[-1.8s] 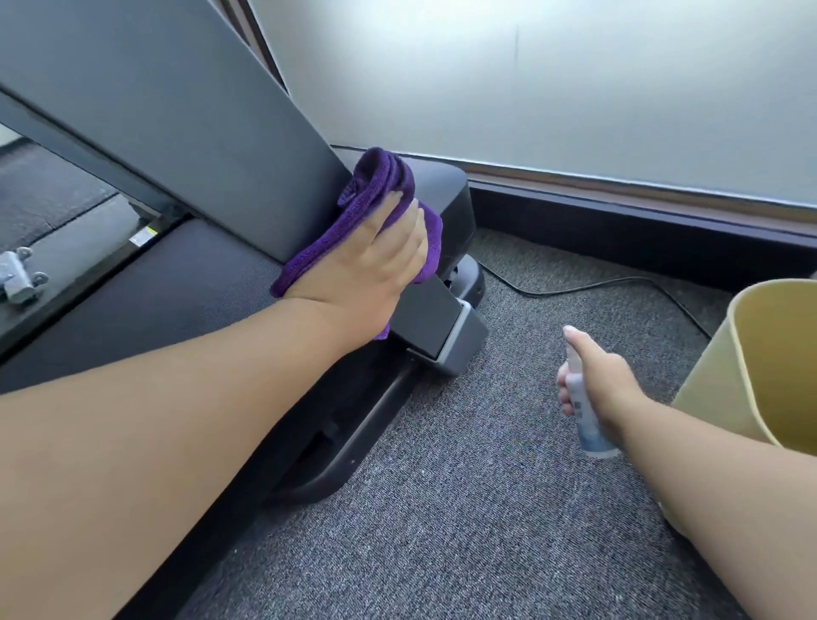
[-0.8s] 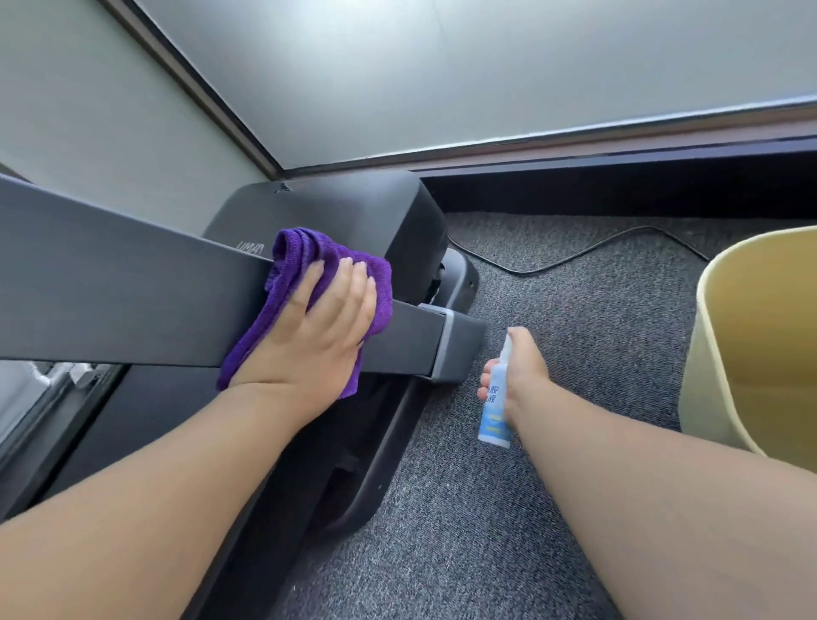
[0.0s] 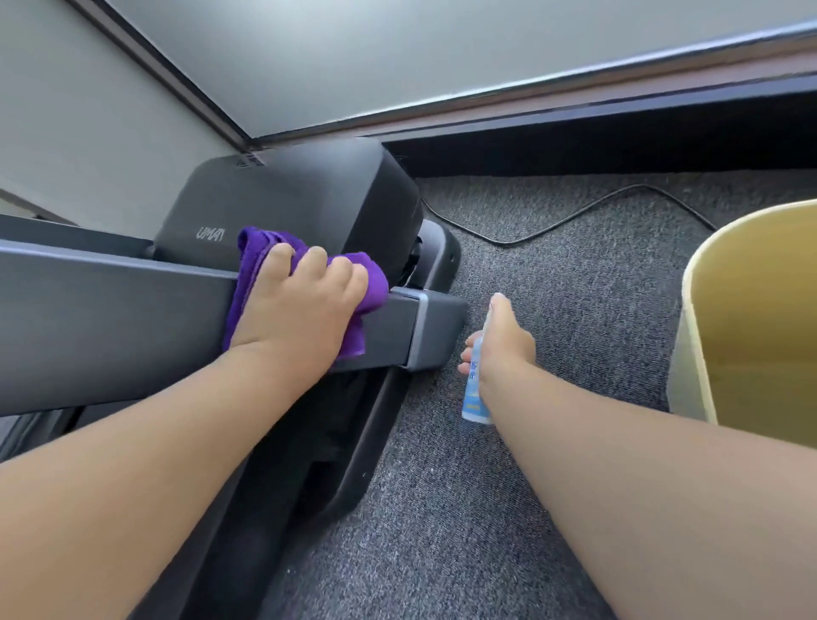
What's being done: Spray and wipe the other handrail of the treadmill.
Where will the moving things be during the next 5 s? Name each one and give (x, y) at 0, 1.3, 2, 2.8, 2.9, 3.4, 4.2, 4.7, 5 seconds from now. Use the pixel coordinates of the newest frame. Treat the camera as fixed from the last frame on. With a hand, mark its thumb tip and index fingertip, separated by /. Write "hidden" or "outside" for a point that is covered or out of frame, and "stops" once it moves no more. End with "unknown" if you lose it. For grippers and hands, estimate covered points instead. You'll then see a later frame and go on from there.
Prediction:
purple cleaning cloth: (300, 275) (444, 299) (408, 327) (442, 320) (436, 323) (391, 328) (438, 302) (433, 335) (470, 321)
small white and blue spray bottle: (477, 377) (500, 379) (473, 337) (485, 381) (484, 375) (469, 321) (527, 351) (516, 338) (502, 351)
left hand: (319, 302)/(339, 281) (453, 361)/(478, 320) (410, 375)/(445, 345) (449, 362)/(477, 328) (443, 365)/(475, 334) (373, 370)/(424, 335) (431, 355)/(470, 312) (426, 392)/(441, 375) (478, 322)/(485, 307)
right hand: (489, 300)/(469, 333) (489, 297)/(476, 336) (475, 255)/(457, 304) (478, 296)/(468, 344) (475, 288)/(466, 338) (463, 227)/(451, 286) (523, 251)/(505, 308) (509, 236)/(496, 297) (489, 245)/(479, 316)

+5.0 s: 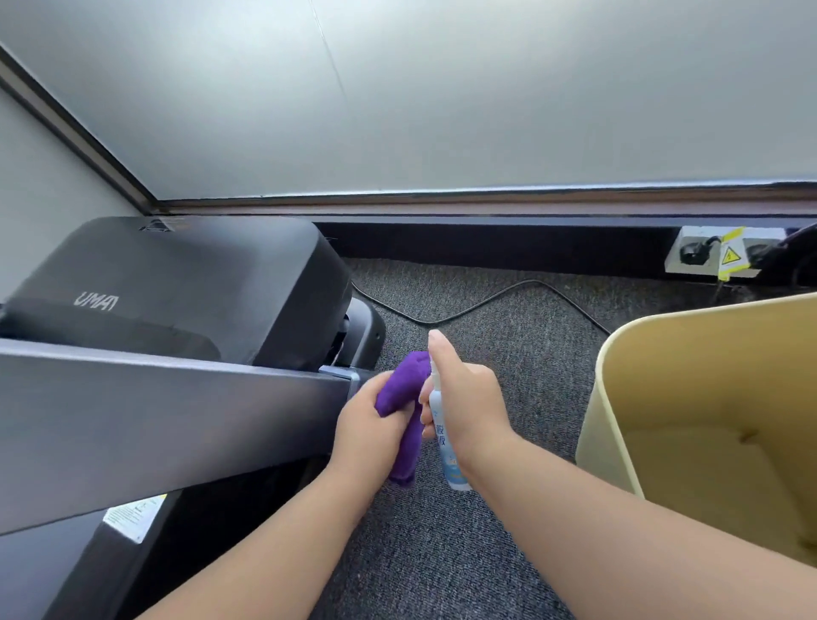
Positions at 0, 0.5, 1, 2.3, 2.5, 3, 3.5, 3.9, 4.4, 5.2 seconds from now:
purple cleaning cloth: (407, 403) (434, 512) (442, 603) hidden hidden hidden hidden hidden hidden hidden
small white and blue spray bottle: (444, 435) (477, 579) outside hidden hidden hidden hidden hidden hidden hidden
left hand: (414, 404)/(422, 388) (443, 494)/(446, 481) (449, 567)/(454, 545) unknown
right hand: (429, 331)/(421, 400) (475, 457)/(456, 549) (564, 491)/outside unknown

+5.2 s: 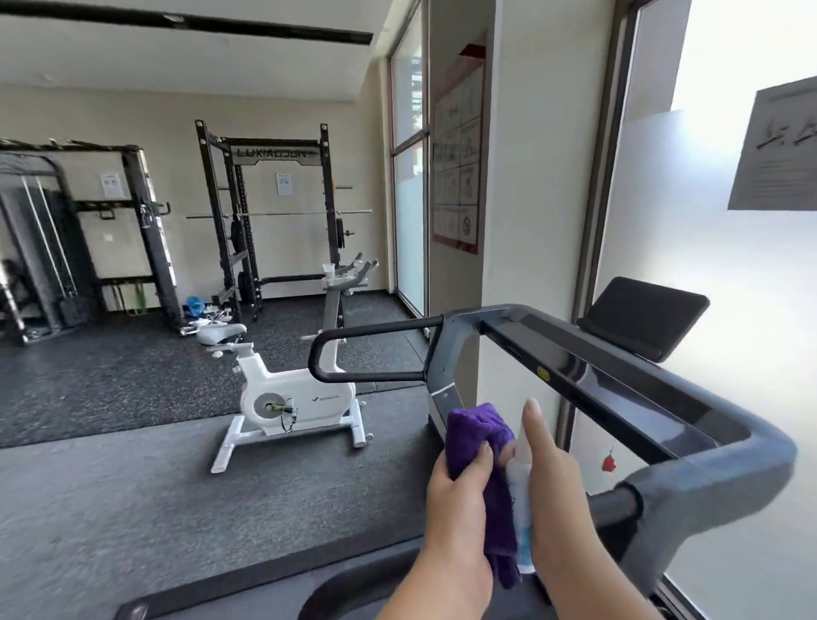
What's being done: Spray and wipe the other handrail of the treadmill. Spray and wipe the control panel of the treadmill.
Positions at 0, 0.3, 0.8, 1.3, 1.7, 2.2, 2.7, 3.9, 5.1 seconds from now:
purple cleaning cloth: (488, 476) (453, 498) (339, 523) (91, 590) (112, 554) (222, 489) (276, 446) (340, 438) (387, 336)
small white and blue spray bottle: (520, 509) (501, 526) (371, 561) (110, 619) (169, 577) (282, 516) (326, 468) (355, 481) (393, 369)
left hand: (495, 449)/(495, 438) (462, 474)/(458, 467) (347, 487)/(351, 476) (105, 552)/(118, 538) (112, 524)/(124, 517) (221, 462)/(224, 464) (274, 423)/(277, 426) (339, 412)/(349, 416) (390, 320)/(399, 331)
right hand: (520, 403)/(501, 469) (504, 415)/(482, 491) (374, 435)/(371, 506) (128, 496)/(120, 573) (182, 480)/(168, 535) (295, 446)/(281, 489) (334, 405)/(322, 445) (386, 422)/(361, 459) (421, 330)/(410, 377)

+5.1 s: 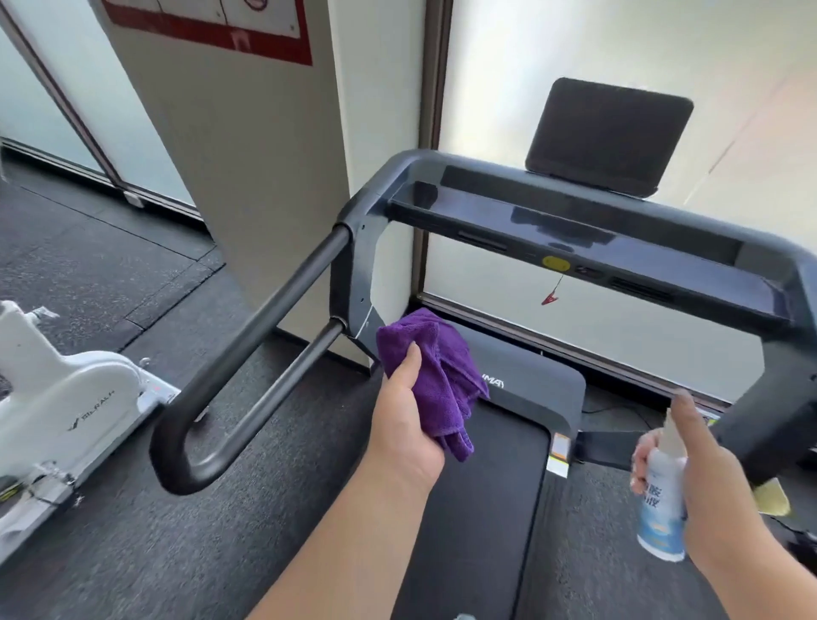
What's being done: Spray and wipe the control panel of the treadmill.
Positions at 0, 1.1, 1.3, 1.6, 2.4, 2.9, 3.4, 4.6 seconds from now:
purple cleaning cloth: (434, 377) (707, 200) (679, 259) (669, 256) (672, 256) (673, 255) (658, 259) (479, 239)
small white and blue spray bottle: (664, 496) outside outside (783, 333) outside outside outside (670, 216)
left hand: (422, 344)/(430, 346) (710, 211)/(705, 210) (690, 261)/(678, 263) (685, 271)/(681, 249) (680, 272)/(684, 247) (691, 270)/(685, 248) (666, 271)/(674, 255) (475, 208)/(479, 225)
right hand: (684, 390)/(647, 464) outside outside outside/(801, 313) outside outside outside (709, 157)/(679, 187)

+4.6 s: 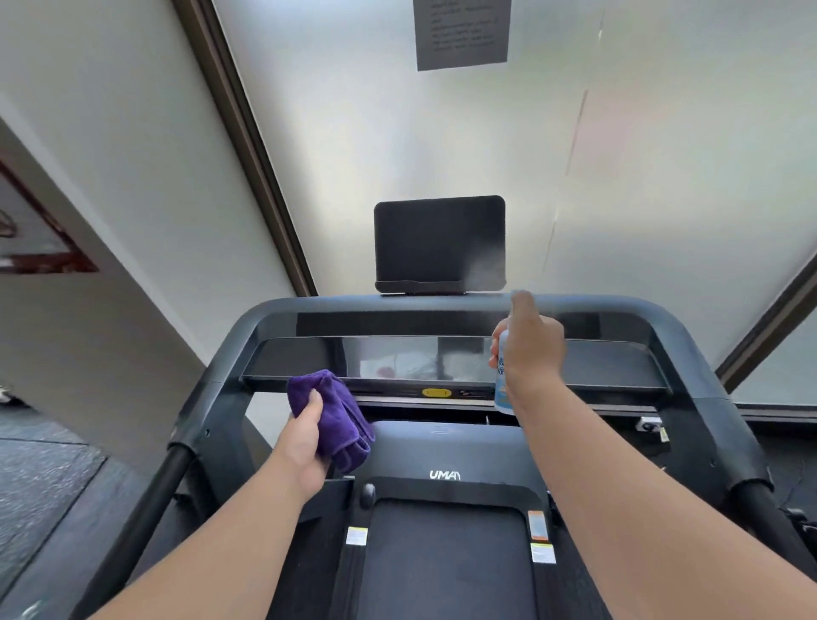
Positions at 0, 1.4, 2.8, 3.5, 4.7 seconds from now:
purple cleaning cloth: (334, 419) (277, 410) (354, 408) (389, 393) (706, 404)
small white and blue spray bottle: (504, 368) (250, 359) (443, 285) (439, 313) outside
left hand: (316, 390)/(333, 397) (266, 383)/(285, 385) (326, 385)/(361, 393) (373, 362)/(403, 377) (722, 379)/(731, 379)
right hand: (517, 297)/(501, 337) (233, 316)/(236, 344) (461, 222)/(448, 248) (447, 255)/(434, 280) outside

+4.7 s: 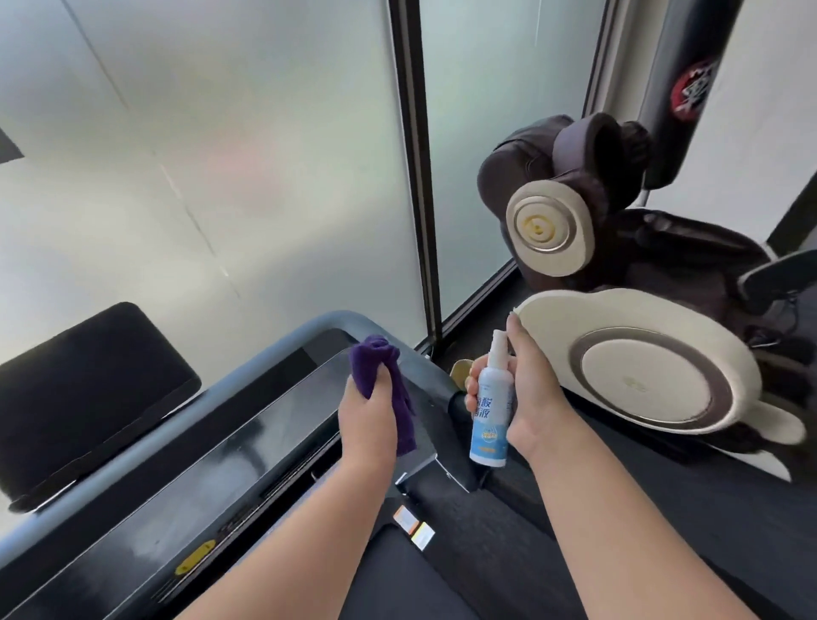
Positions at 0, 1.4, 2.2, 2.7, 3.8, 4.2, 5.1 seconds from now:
purple cleaning cloth: (383, 387) (399, 352) (346, 320) (400, 355) (315, 337) (263, 381) (282, 362)
small white and blue spray bottle: (492, 409) (471, 375) (440, 369) (471, 386) (386, 386) (398, 405) (402, 443)
left hand: (378, 363)/(384, 357) (416, 352)/(409, 345) (373, 309)/(362, 321) (435, 347)/(425, 356) (325, 318)/(307, 322) (266, 364)/(245, 366) (298, 360)/(286, 334)
right hand: (502, 314)/(482, 375) (495, 306)/(468, 349) (460, 305)/(435, 345) (487, 312)/(465, 357) (398, 312)/(377, 361) (400, 320)/(386, 377) (408, 357)/(392, 415)

